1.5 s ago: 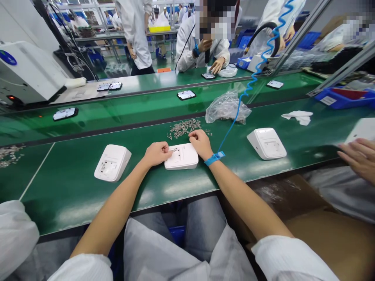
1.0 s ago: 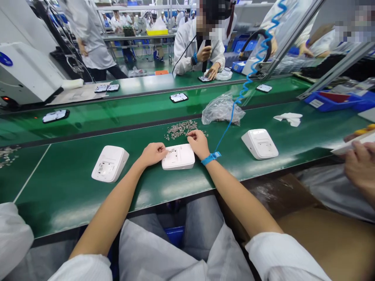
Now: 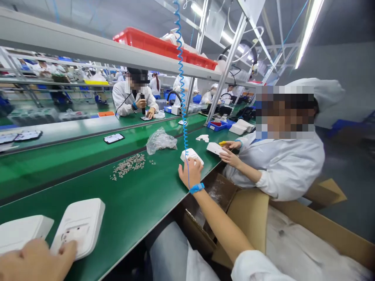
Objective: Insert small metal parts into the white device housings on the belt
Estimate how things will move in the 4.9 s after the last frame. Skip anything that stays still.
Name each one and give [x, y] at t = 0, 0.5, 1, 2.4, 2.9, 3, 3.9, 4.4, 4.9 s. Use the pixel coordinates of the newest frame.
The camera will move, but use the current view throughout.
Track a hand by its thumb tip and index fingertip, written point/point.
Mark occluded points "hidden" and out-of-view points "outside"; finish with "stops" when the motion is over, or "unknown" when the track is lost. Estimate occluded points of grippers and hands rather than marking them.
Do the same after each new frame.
white device housing: [192, 159] [183, 162] [134, 203] [135, 207] [137, 206] [138, 205] [133, 199] stops
small metal part: hidden hidden hidden hidden [133, 165] [133, 165] [122, 195] [123, 196] hidden
right hand: [180, 166]/[183, 163] [174, 167]/[177, 166] [123, 181]/[125, 176] [133, 166]/[129, 166] [132, 166]/[132, 165] [132, 166]/[132, 165] [123, 194]/[125, 196] [124, 193]/[126, 197] [127, 195]/[122, 201]

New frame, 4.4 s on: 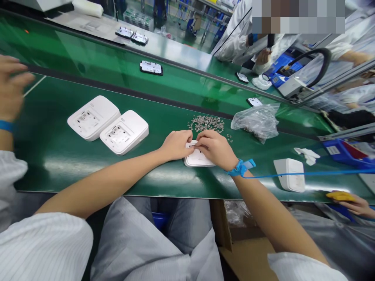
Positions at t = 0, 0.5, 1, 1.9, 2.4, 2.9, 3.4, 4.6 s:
white device housing: [124, 132] [124, 132] [124, 132] [124, 132] [124, 132] [124, 132] [124, 132] [42, 111]
white device housing: [199, 155] [199, 154] [198, 154] [199, 155] [203, 155] [201, 155] [185, 160] [92, 121]
left hand: [193, 147]/[190, 144] [193, 146]/[190, 144] [192, 146]/[189, 144] [195, 148]/[189, 145] [189, 150]/[186, 145] [187, 149]/[185, 146] [168, 159]/[165, 159] [102, 111]/[87, 97]
right hand: [199, 144]/[196, 148] [202, 149]/[195, 150] [201, 150]/[194, 152] [198, 147]/[198, 142] [241, 137]/[244, 134] [232, 135]/[234, 133] [229, 136]/[229, 133] [227, 136]/[225, 134]

